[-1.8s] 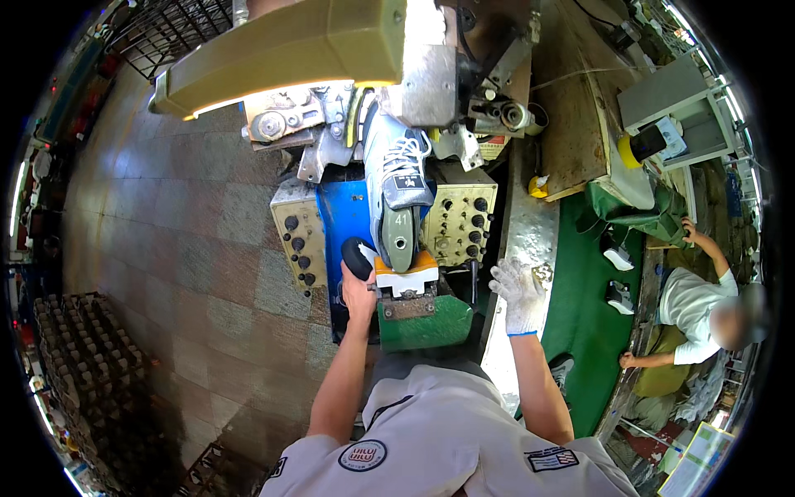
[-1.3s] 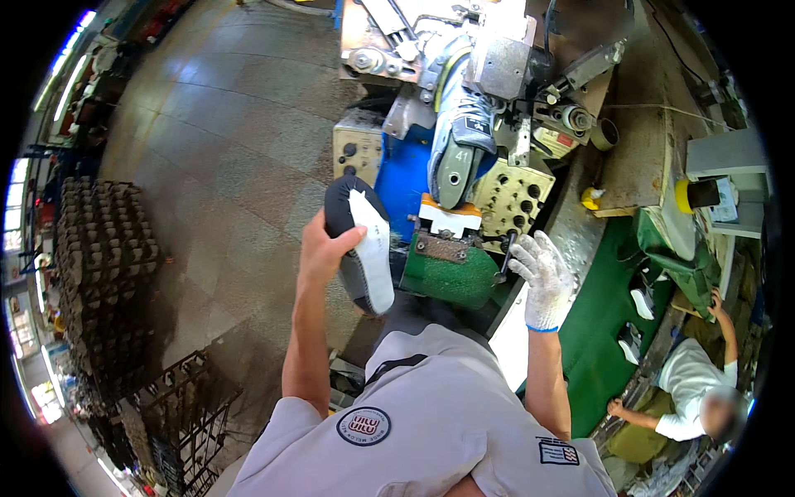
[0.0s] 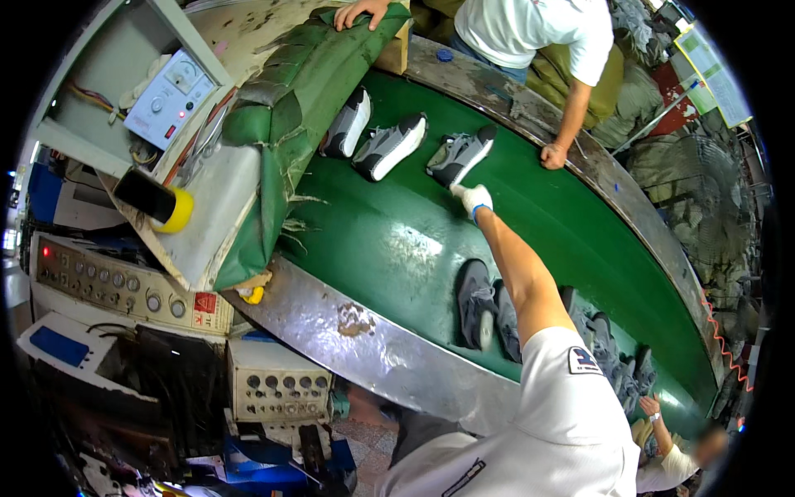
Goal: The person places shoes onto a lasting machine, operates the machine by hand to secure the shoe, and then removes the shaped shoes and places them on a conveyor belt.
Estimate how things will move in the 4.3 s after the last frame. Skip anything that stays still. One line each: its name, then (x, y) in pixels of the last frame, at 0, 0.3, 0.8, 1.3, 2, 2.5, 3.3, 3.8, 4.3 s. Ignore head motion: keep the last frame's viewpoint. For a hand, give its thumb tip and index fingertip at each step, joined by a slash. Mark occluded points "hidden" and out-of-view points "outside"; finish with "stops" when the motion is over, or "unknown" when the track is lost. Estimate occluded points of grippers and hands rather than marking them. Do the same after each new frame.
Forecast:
grey sneaker on last: (222, 463) (222, 463) (222, 463) (222, 463) hidden hidden (306, 453) (302, 460) outside
grey sneaker on last: (461, 155) (481, 157) (344, 382) outside outside outside outside stops
left hand: outside outside (241, 446)/(239, 433) (218, 481)/(222, 480) (208, 489)/(206, 477) (218, 483)/(218, 467) (312, 472)/(307, 476) (308, 479)/(300, 485) outside
right hand: (450, 187)/(471, 192) (472, 152)/(487, 156) (373, 352)/(353, 357) (240, 468)/(239, 451) (200, 475)/(194, 459) (205, 466)/(208, 457) (299, 433)/(295, 418) (284, 481)/(281, 456) outside

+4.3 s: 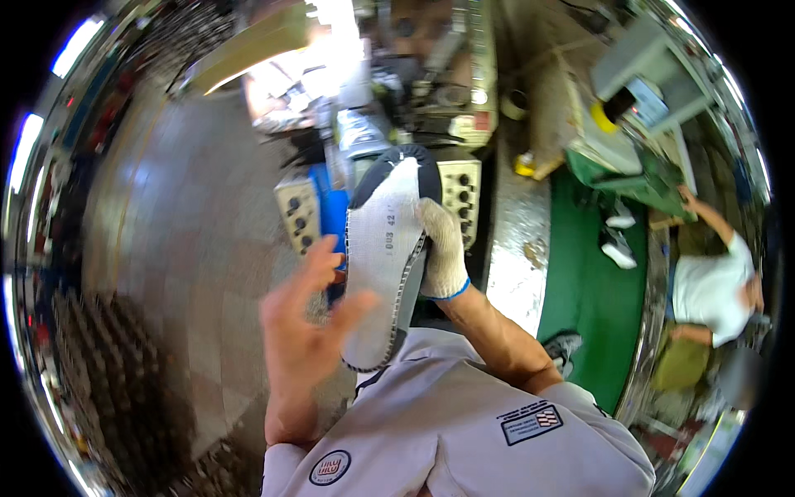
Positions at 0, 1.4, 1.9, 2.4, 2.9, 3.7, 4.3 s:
grey sneaker on last: (388, 255) (557, 362) stops
grey sneaker on last: (361, 133) (544, 254) (592, 265) (595, 295) (596, 331) (577, 411) (577, 411)
grey sneaker on last: (617, 248) (617, 248) (617, 248) (617, 248) (617, 248) (617, 248) (601, 264)
left hand: (368, 301)/(328, 246) (505, 247)/(535, 257) (552, 254)/(576, 274) (565, 281)/(574, 305) (563, 301)/(553, 313) (505, 293)/(494, 295) (488, 266)/(482, 265)
right hand: (420, 209)/(393, 198) (600, 296)/(601, 283) (636, 263)/(605, 220) (628, 291)/(620, 272) (618, 328)/(613, 318) (606, 272)/(597, 284) (600, 286)/(590, 269)

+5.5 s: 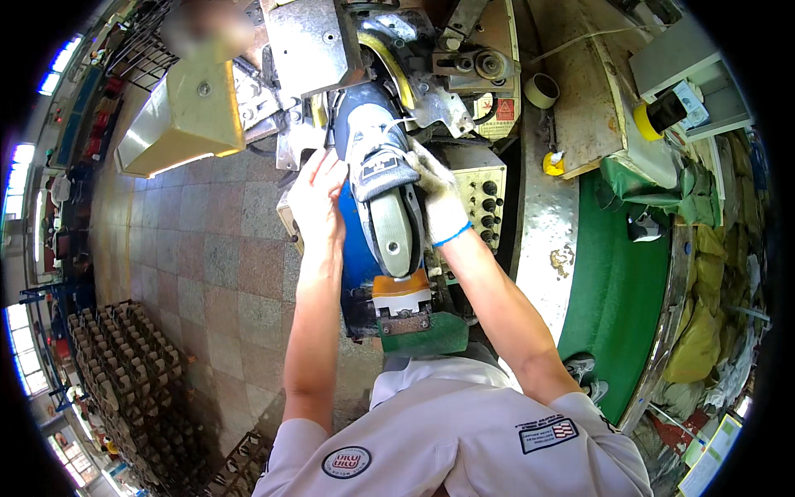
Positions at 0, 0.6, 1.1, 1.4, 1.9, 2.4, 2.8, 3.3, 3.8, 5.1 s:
grey sneaker on last: (379, 178) (380, 176) (383, 178) (376, 174) (363, 192) (366, 190) (368, 188) (371, 185) (571, 336) (580, 362)
left hand: (338, 167)/(325, 151) (349, 175)/(380, 174) (354, 181)/(378, 177) (338, 179)/(367, 182) (367, 193)/(339, 187) (402, 208)/(378, 208) (411, 202)/(390, 203) (364, 185)/(356, 184) (477, 298)/(489, 303) (454, 287)/(447, 266)
right hand: (412, 156)/(400, 141) (410, 160)/(397, 159) (410, 167)/(398, 174) (410, 167)/(395, 177) (559, 304)/(546, 301) (616, 255)/(611, 256) (602, 251)/(595, 250) (586, 259)/(575, 245) (612, 300)/(582, 257) (585, 339)/(585, 346)

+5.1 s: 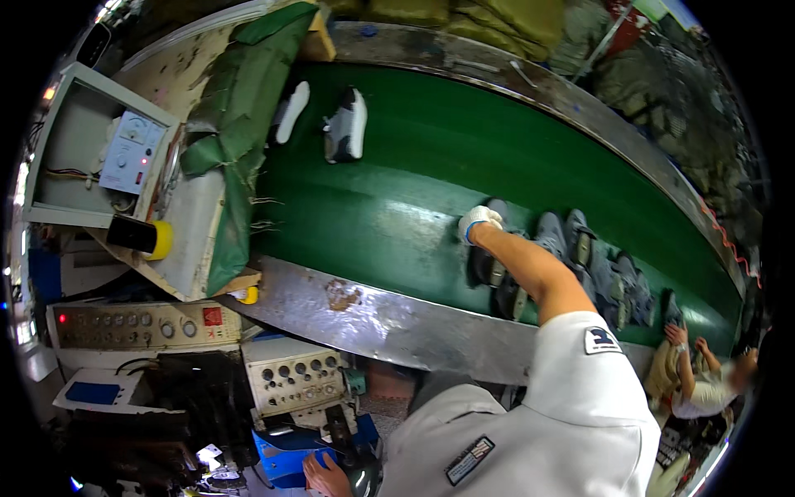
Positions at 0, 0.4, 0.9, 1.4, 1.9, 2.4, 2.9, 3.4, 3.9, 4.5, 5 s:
grey sneaker on last: (488, 241) (508, 234) stops
grey sneaker on last: (345, 124) (347, 124) (343, 237) (294, 458) (263, 483) (250, 485) (252, 478) (256, 476) (261, 495) hidden hidden
grey sneaker on last: (288, 113) (288, 113) (288, 113) (288, 113) (288, 113) (288, 113) (288, 113) (288, 113) (288, 113) (309, 102) (295, 172)
left hand: (327, 451)/(312, 451) (332, 465)/(329, 468) (334, 456)/(330, 459) (270, 466)/(272, 463) (256, 493)/(250, 490) (253, 491)/(253, 474) (255, 487)/(252, 470) (260, 483)/(262, 467) (264, 492)/(263, 493) (264, 468)/(261, 476) (273, 476)/(271, 483)
right hand: (457, 234)/(470, 228) (335, 139)/(369, 130) (373, 245)/(351, 250) (289, 445)/(285, 442) (260, 470)/(247, 472) (234, 478)/(232, 472) (238, 470)/(240, 465) (244, 466)/(247, 466) (346, 292)/(348, 291) (303, 130)/(324, 127) (318, 164)/(309, 166)

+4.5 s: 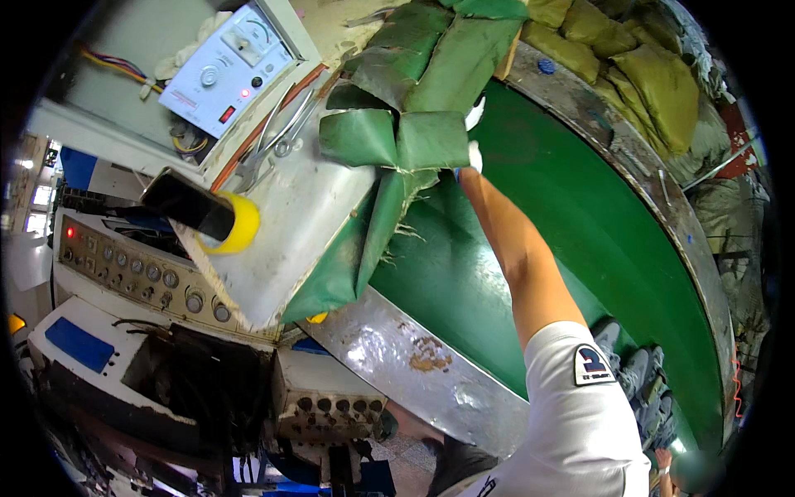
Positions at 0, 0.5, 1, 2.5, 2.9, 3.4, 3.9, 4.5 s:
grey sneaker on last: hidden hidden outside outside outside (329, 491) (338, 472) outside
grey sneaker on last: (473, 117) (452, 208) outside outside outside stops
left hand: (269, 491)/(259, 493) outside outside outside/(251, 490) (253, 496)/(260, 486) (271, 496)/(281, 484) (352, 471)/(352, 477) outside
right hand: (445, 141)/(465, 147) (466, 200)/(451, 195) (384, 455)/(369, 454) (239, 495)/(236, 486) (245, 485)/(245, 479) (259, 470)/(261, 462) (350, 485)/(344, 467) outside

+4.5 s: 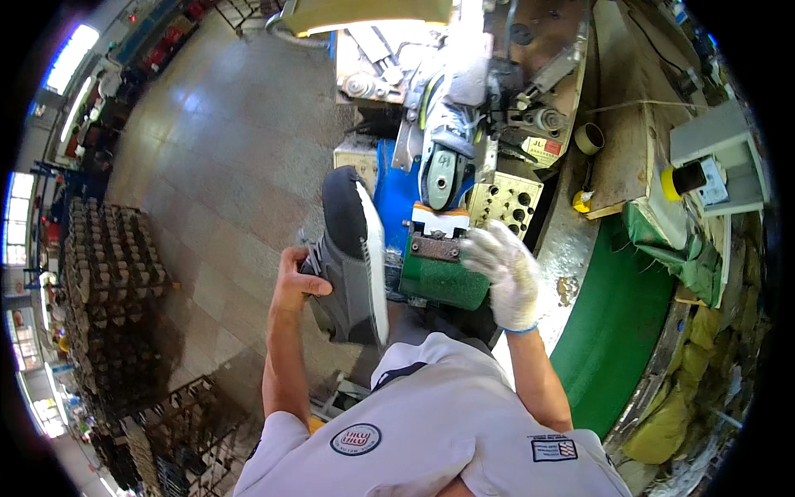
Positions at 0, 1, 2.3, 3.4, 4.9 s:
grey sneaker on last: (350, 255) (546, 344) (544, 416) stops
grey sneaker on last: (447, 149) (447, 149) (424, 228) (591, 374) (544, 462)
left hand: (329, 271)/(330, 253) (596, 294)/(582, 300) (410, 248)/(400, 235) (537, 355)/(546, 314) (500, 326)/(504, 311)
right hand: (523, 249)/(492, 225) (597, 332)/(587, 317) (528, 374)/(531, 372) (597, 326)/(591, 308) (470, 377)/(469, 376)

